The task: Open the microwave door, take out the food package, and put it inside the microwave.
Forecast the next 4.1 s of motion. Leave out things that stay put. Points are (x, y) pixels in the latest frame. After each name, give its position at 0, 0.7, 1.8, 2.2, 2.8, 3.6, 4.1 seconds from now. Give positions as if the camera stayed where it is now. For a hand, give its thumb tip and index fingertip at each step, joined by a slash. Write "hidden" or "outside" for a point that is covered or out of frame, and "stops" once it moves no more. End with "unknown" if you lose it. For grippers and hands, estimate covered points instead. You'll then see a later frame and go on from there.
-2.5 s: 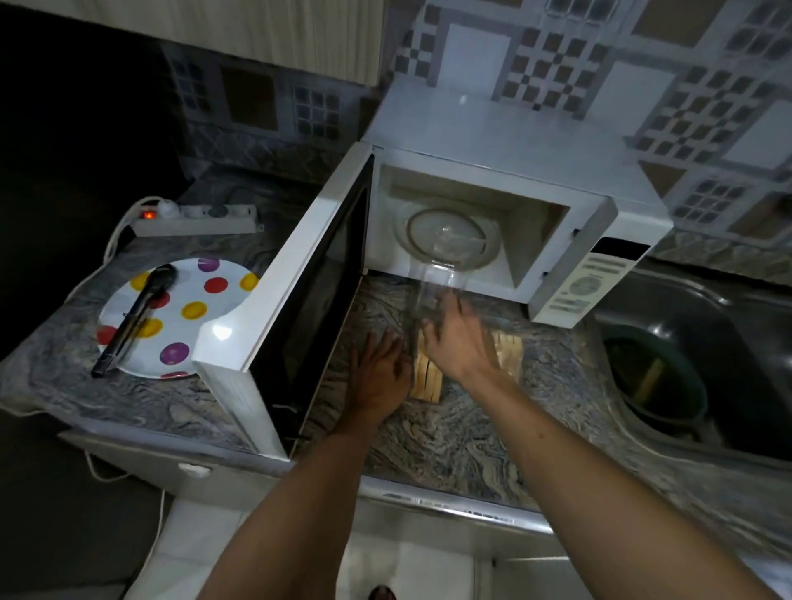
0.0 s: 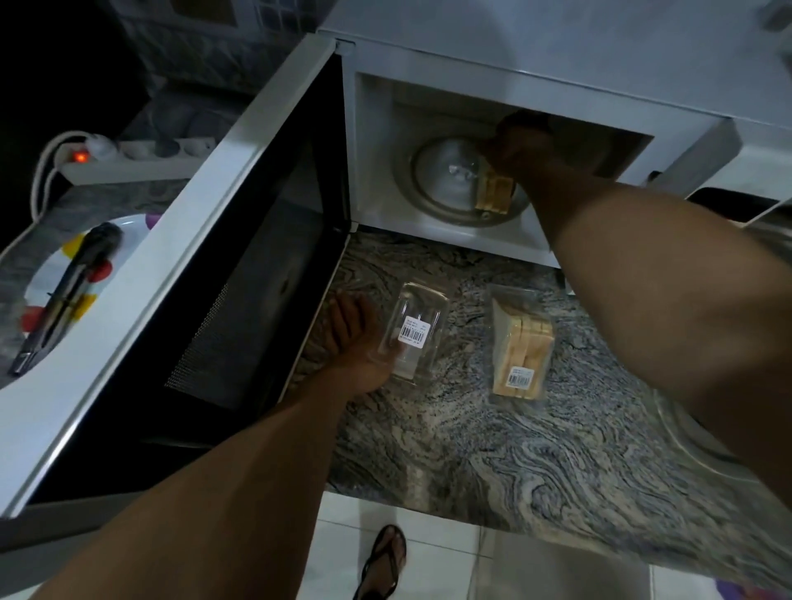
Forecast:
triangular sandwich: (522, 350) (522, 350) (522, 350) (522, 350) (507, 371) (495, 405) (495, 405)
clear plastic sandwich container: (415, 329) (411, 333) (408, 342) (412, 348) stops
clear plastic sandwich container: (521, 346) (521, 346) (521, 346) (517, 355) (502, 374) (501, 375) (506, 355)
left hand: (399, 340)/(363, 297) (365, 315)/(360, 297) (397, 366)/(367, 366) (464, 375)/(454, 390) (495, 441)/(474, 434) (476, 457)/(463, 454) (469, 395)/(453, 408)
right hand: (476, 145)/(496, 145) (407, 325)/(469, 291) (411, 383)/(428, 380) (514, 419)/(520, 397) (506, 431)/(504, 432) (542, 407)/(525, 414) (512, 349)/(541, 296)

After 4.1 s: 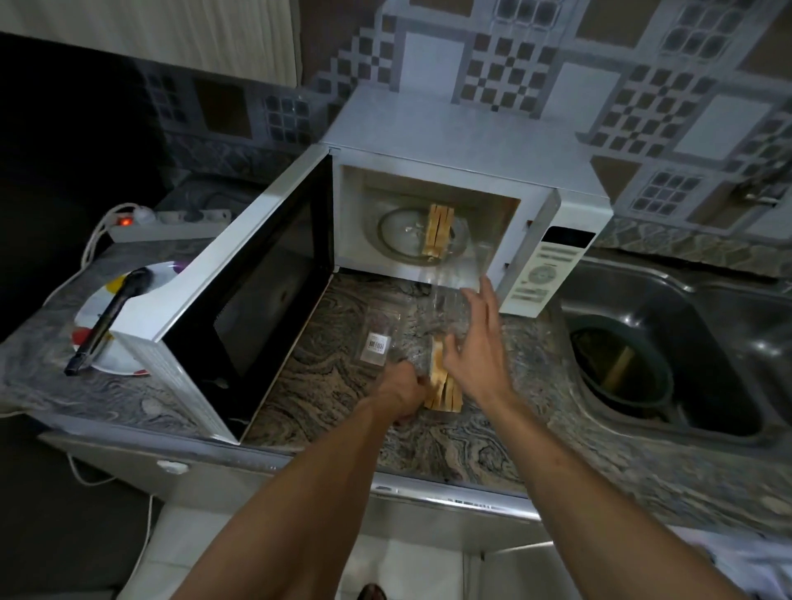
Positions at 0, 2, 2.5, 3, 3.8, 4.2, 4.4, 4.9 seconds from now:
triangular sandwich: (443, 377) hidden hidden (410, 238) (412, 227) stops
clear plastic sandwich container: (379, 336) (379, 336) (379, 336) (379, 336) (379, 336) (379, 336) (379, 336) (349, 297)
clear plastic sandwich container: (450, 346) (430, 354) (430, 354) (430, 354) (427, 359) (416, 362) stops
left hand: (427, 380)/(416, 394) (420, 361)/(380, 331) (419, 364)/(381, 332) (418, 361)/(381, 333) (424, 357)/(419, 355) (395, 401)/(397, 394) (392, 399)/(395, 400) (356, 314)/(352, 296)

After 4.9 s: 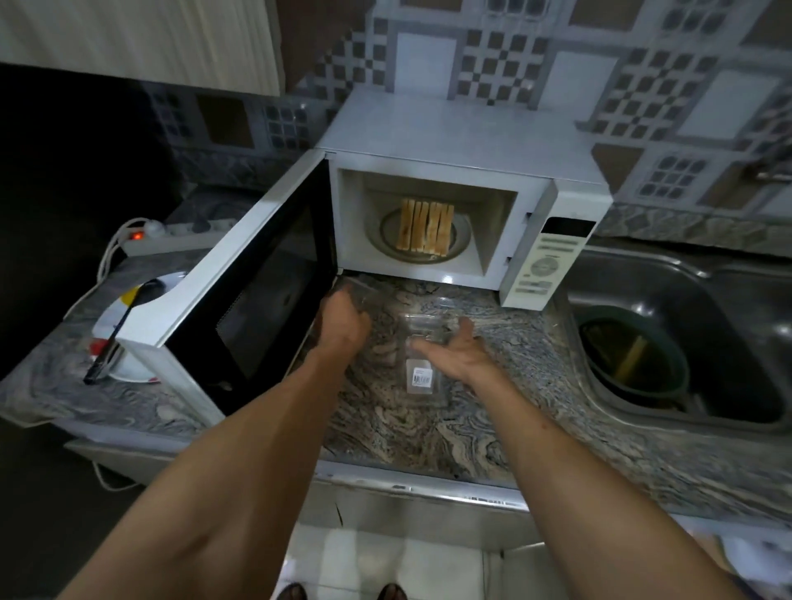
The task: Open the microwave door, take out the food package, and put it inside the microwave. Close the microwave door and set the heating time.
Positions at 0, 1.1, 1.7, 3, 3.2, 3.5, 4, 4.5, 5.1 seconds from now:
white microwave door: (251, 285) (251, 285) (251, 285) (267, 303) (242, 318) (257, 322) (373, 293) (428, 247) (430, 227)
clear plastic sandwich container: (351, 297) (414, 196) (427, 116) (434, 114) stops
clear plastic sandwich container: (423, 362) (500, 223) (508, 125) (496, 124) stops
left hand: (359, 314)/(355, 296) (423, 229)/(382, 193) (450, 120)/(404, 101) (276, 163)/(306, 142) (252, 193)/(282, 174) (268, 210)/(296, 174) (358, 218)/(358, 189) (398, 217)/(394, 159) (531, 272)/(513, 272)
right hand: (406, 340)/(465, 317) (469, 226)/(533, 214) (491, 100)/(544, 104) (328, 224)/(322, 196) (284, 288)/(233, 238) (286, 302)/(253, 263) (433, 281)/(435, 228) (513, 227)/(539, 178) (517, 208)/(533, 162)

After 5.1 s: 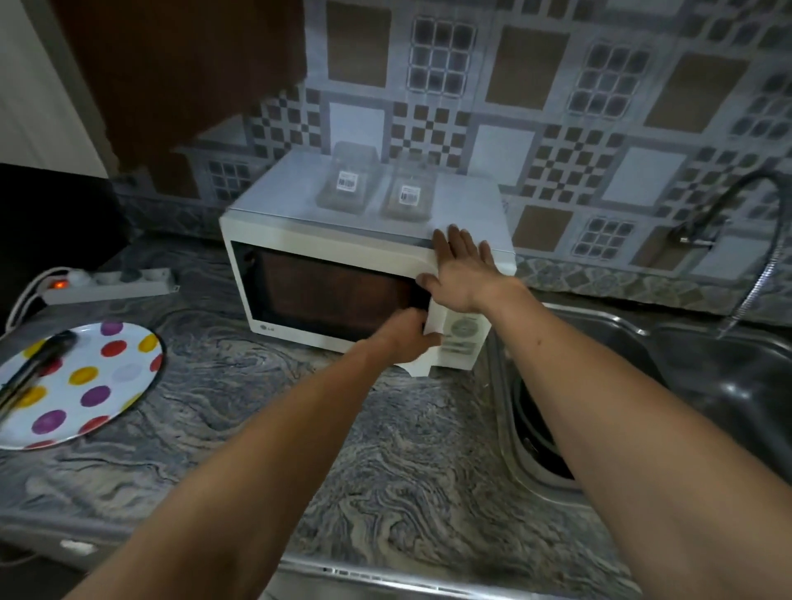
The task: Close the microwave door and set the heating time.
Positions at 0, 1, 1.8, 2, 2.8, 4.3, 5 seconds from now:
left hand: (444, 337)/(429, 335) (444, 319)/(430, 314) (443, 319)/(427, 313) (442, 320)/(427, 313) (347, 422)/(337, 388) stops
right hand: (422, 274)/(441, 229) (437, 270)/(463, 218) (463, 331)/(487, 328) (463, 330)/(484, 326) (401, 432)/(423, 408) stops

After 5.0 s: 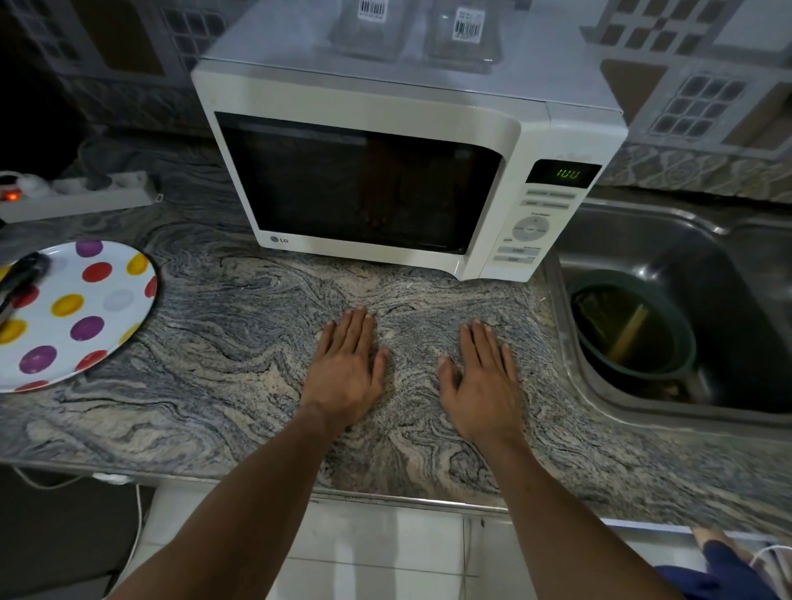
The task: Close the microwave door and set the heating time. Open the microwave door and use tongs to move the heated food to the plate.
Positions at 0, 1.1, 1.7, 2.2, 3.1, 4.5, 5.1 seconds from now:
white microwave door: (361, 181) (361, 181) (361, 181) (361, 181) (361, 181) (367, 185) (373, 198)
left hand: (385, 347)/(368, 311) (385, 348)/(367, 311) (385, 348)/(367, 310) (383, 349)/(367, 312) (497, 232)/(475, 227) (517, 214)/(495, 209) (411, 183)/(406, 159)
right hand: (447, 357)/(470, 325) (447, 356)/(470, 325) (447, 356)/(470, 324) (446, 356)/(468, 325) (519, 269)/(543, 259) (487, 134)/(509, 66) (485, 142)/(504, 76)

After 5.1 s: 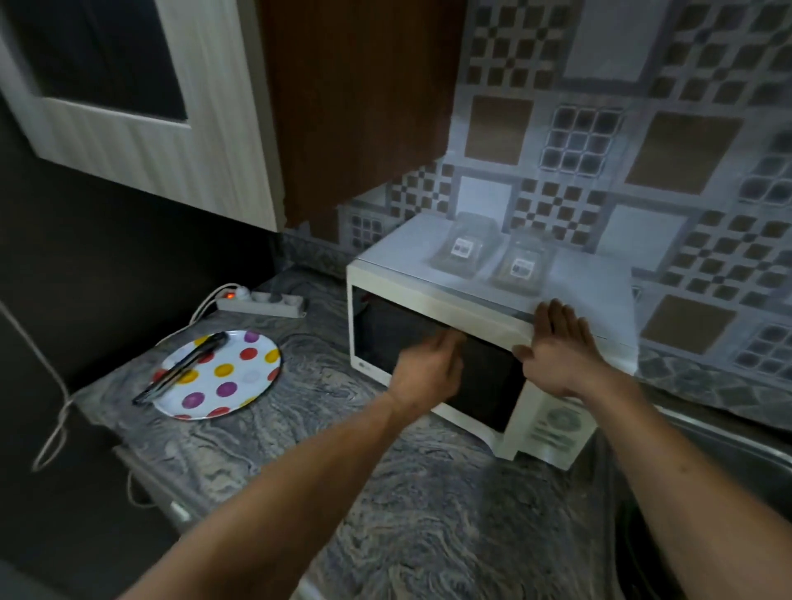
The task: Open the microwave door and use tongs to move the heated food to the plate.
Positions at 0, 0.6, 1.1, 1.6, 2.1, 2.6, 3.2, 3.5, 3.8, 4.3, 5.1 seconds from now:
white microwave door: (431, 359) (420, 386) (350, 408) (253, 415) (207, 427) (285, 378) stops
polka dot plate: (217, 374) (217, 374) (217, 374) (217, 374) (217, 374) (217, 374) (208, 371) (200, 375) (184, 390) (91, 466) outside
black and metal tongs: (181, 367) (181, 367) (181, 367) (181, 367) (181, 367) (181, 367) (186, 369) (179, 372) (159, 388) (64, 464) outside
left hand: (456, 357)/(458, 340) (389, 351)/(416, 300) (323, 349)/(363, 313) (249, 332)/(273, 318) (206, 313)/(225, 303) (149, 333)/(150, 336) (172, 353)/(169, 358) (157, 358)/(168, 356) (147, 362)/(150, 372) (47, 426)/(56, 437) outside
right hand: (519, 343)/(543, 302) (474, 384)/(494, 332) (331, 445)/(365, 371) (175, 435)/(206, 367) (122, 332)/(164, 327) (199, 379)/(233, 369) (255, 397)/(249, 404) (245, 402)/(245, 397) (239, 402)/(242, 400) (178, 466)/(169, 466) outside

